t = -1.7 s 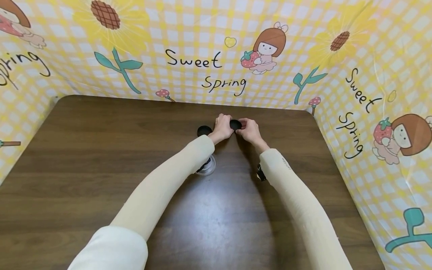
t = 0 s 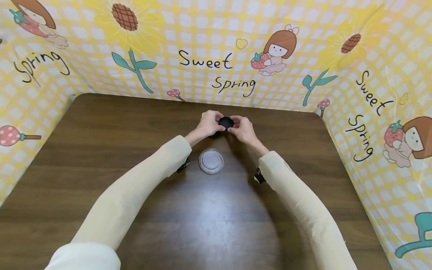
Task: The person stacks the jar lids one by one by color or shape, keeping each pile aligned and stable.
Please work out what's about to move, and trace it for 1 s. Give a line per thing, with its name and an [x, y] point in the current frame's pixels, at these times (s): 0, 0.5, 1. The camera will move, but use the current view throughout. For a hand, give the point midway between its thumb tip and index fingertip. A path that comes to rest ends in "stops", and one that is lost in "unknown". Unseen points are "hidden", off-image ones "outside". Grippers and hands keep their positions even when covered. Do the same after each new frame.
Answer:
black jar lid: [225, 123] [217, 127] [213, 128]
left hand: [218, 123] [208, 126] [205, 128]
right hand: [222, 123] [213, 127] [210, 129]

